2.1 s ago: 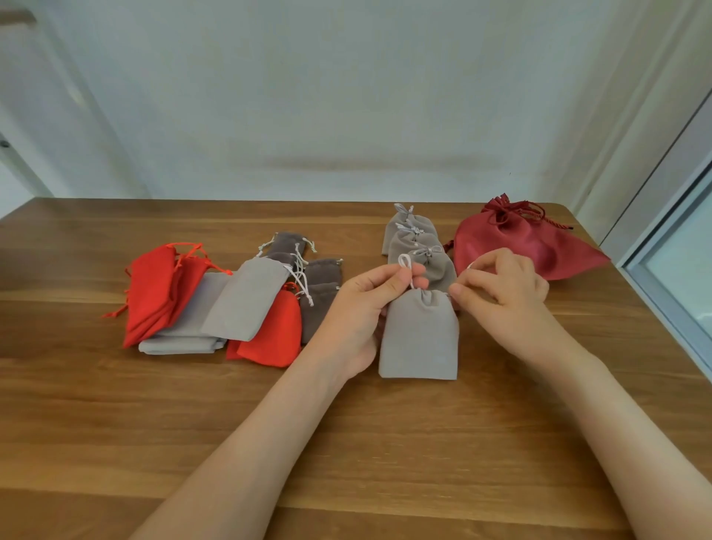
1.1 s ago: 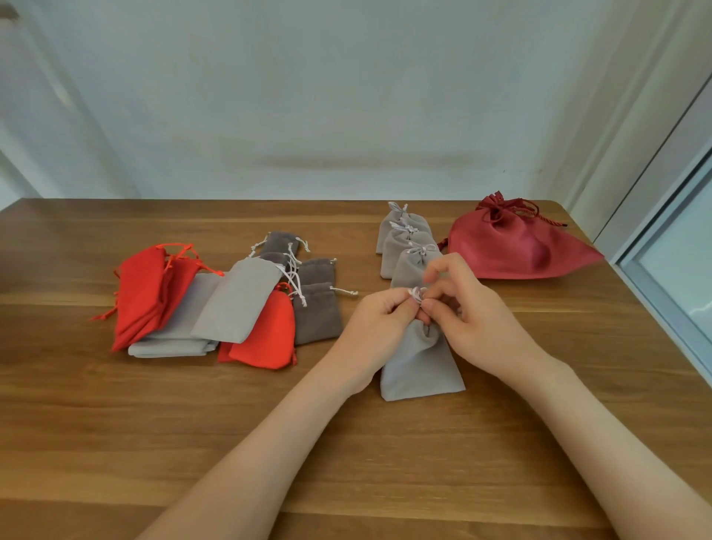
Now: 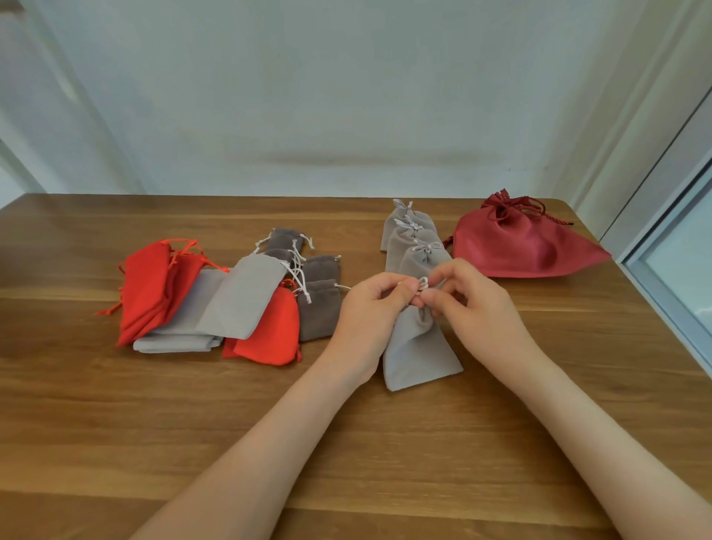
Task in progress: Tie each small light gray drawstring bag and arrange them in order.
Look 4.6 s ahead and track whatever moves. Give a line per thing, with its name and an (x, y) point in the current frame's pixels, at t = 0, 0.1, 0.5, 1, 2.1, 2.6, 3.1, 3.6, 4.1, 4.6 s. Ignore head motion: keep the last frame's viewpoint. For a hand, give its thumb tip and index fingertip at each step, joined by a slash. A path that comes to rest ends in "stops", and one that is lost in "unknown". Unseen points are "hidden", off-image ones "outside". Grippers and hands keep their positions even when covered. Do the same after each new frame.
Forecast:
small light gray drawstring bag: (419, 351) (417, 351) (416, 353) (422, 356) (420, 330) (419, 327) (424, 319) (426, 312) (435, 301) (430, 303)
left hand: (416, 281)/(429, 293) (417, 279)/(428, 293) (422, 278)/(431, 300) (420, 303)/(426, 301) (415, 272)/(418, 262) (424, 278)/(413, 274) (393, 271)/(391, 282) (394, 270)/(382, 284) (410, 293)/(403, 272) (370, 278)/(368, 262)
right hand: (422, 289)/(425, 281) (420, 294)/(410, 294) (421, 297)/(411, 305) (421, 296)/(419, 310) (426, 278)/(425, 288) (428, 279)/(425, 294) (453, 271)/(450, 282) (432, 291)/(446, 257) (441, 297)/(451, 294) (418, 307)/(424, 261)

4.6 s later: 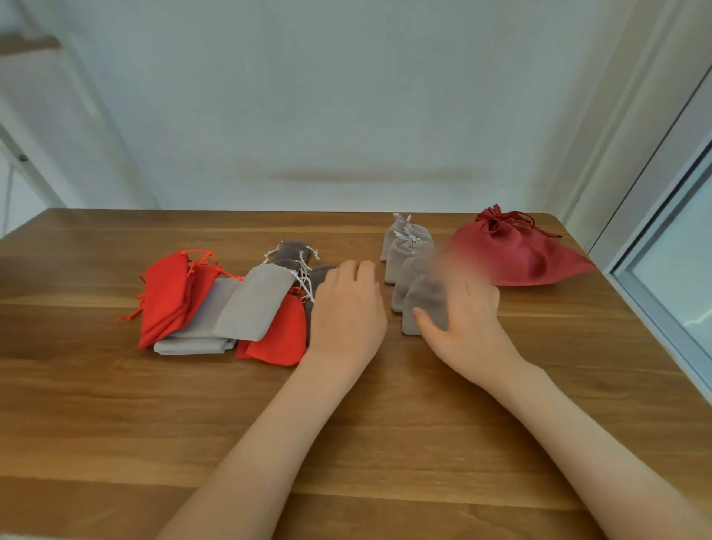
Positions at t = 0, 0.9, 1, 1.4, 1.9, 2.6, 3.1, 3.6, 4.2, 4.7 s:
small light gray drawstring bag: (425, 304) (427, 267) stops
small light gray drawstring bag: (255, 302) (277, 281) (309, 286) (377, 321) (442, 309) (424, 311) (408, 338) (411, 330) (452, 330) (433, 381)
left hand: (372, 285)/(370, 270) (276, 297)/(278, 306) (308, 297)/(305, 307) (320, 260)/(340, 238) (355, 264)/(374, 267) (336, 262)/(344, 264) (352, 270)/(354, 276) (378, 281)/(341, 312) (407, 307)/(409, 321) (407, 298)/(391, 310)
right hand: (416, 311)/(421, 269) (321, 303)/(325, 287) (318, 292)/(317, 283) (390, 283)/(374, 276) (453, 277)/(438, 268) (457, 273)/(441, 268) (438, 290)/(417, 286) (473, 266)/(455, 256) (427, 290)/(415, 263) (402, 327)/(406, 332)

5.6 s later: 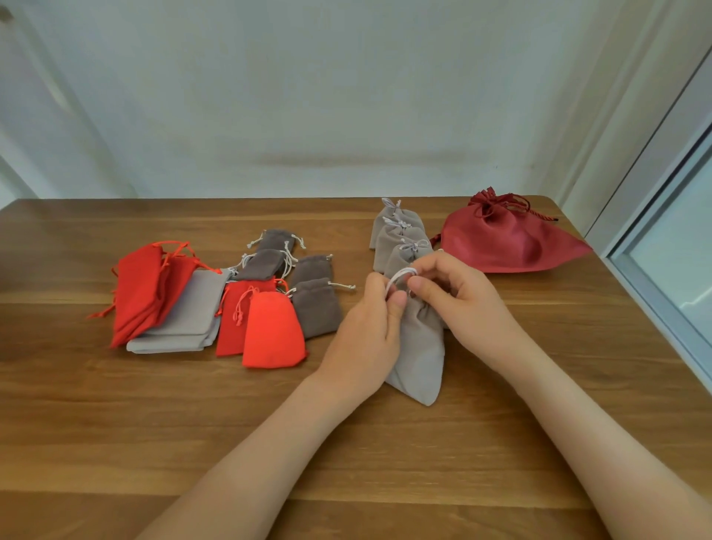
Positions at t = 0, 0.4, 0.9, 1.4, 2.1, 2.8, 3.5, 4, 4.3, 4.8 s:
small light gray drawstring bag: (417, 354) (414, 365) (409, 387) (408, 383) (411, 376) (404, 345) (407, 360) (412, 370) (407, 367) (408, 354)
left hand: (404, 289)/(399, 306) (409, 293)/(417, 306) (431, 316)/(426, 340) (416, 307)/(411, 329) (409, 307)/(413, 318) (389, 272)/(404, 300) (399, 283)/(413, 309) (407, 301)/(419, 322) (397, 285)/(407, 320) (395, 281)/(408, 260)
right hand: (409, 281)/(401, 280) (407, 284)/(394, 275) (419, 295)/(417, 305) (414, 294)/(401, 296) (410, 294)/(402, 298) (411, 300)/(421, 317) (411, 294)/(401, 304) (408, 302)/(401, 283) (403, 298)/(394, 277) (410, 286)/(400, 261)

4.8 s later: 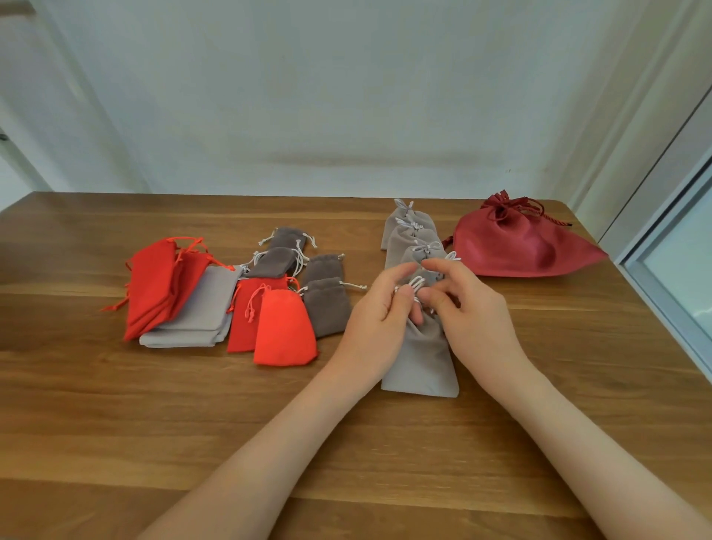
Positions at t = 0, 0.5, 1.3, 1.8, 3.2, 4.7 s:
small light gray drawstring bag: (421, 356) (419, 367) (410, 358) (416, 371) (404, 354) (440, 321)
left hand: (409, 282)/(422, 261) (418, 286)/(428, 309) (414, 285)/(418, 306) (416, 313)/(423, 312) (415, 293)/(384, 273) (415, 311)/(406, 263)
right hand: (423, 287)/(414, 262) (428, 283)/(419, 285) (411, 301)/(404, 308) (411, 311)/(406, 323) (415, 298)/(411, 306) (435, 292)/(450, 283)

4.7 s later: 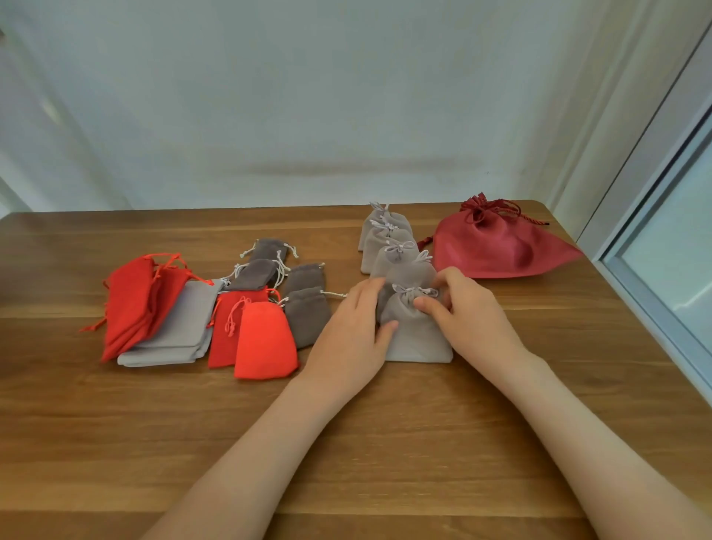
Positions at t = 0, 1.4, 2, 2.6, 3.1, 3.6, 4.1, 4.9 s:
small light gray drawstring bag: (416, 327) (403, 353) stops
small light gray drawstring bag: (181, 318) (171, 317) (211, 308) (336, 327) (381, 361) (381, 354) (379, 357) (367, 398)
left hand: (395, 318)/(385, 269) (182, 332)/(182, 322) (212, 312)/(220, 312) (326, 264)/(326, 292) (353, 288)/(355, 304) (354, 282)/(348, 293) (329, 276)/(340, 266) (399, 313)/(362, 283)
right hand: (414, 297)/(429, 287) (277, 332)/(264, 312) (218, 278)/(204, 293) (352, 304)/(336, 281) (410, 286)/(393, 309) (435, 276)/(413, 281) (433, 277)/(415, 265) (363, 314)/(366, 328)

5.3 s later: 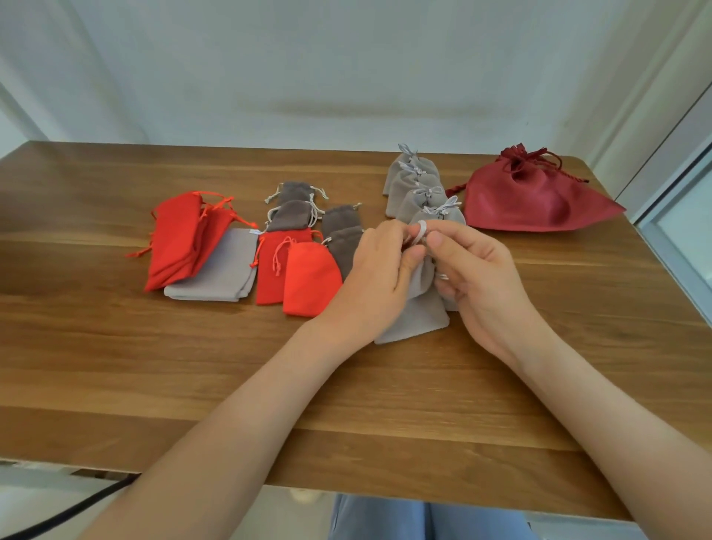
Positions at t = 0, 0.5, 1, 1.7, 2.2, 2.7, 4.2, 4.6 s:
small light gray drawstring bag: (414, 305) (408, 298) (409, 301) (404, 294) (404, 300) (411, 304) (403, 295) (409, 303)
left hand: (418, 243)/(413, 244) (420, 247)/(414, 259) (406, 237)/(411, 238) (404, 225)/(424, 234) (413, 243)/(427, 259) (429, 263)/(437, 269) (410, 234)/(418, 245) (411, 236)/(417, 244)
right hand: (428, 235)/(407, 229) (424, 235)/(424, 236) (433, 234)/(423, 236) (455, 220)/(463, 262) (426, 256)/(408, 255) (427, 266)/(422, 236) (401, 263)/(412, 269) (411, 253)/(403, 260)

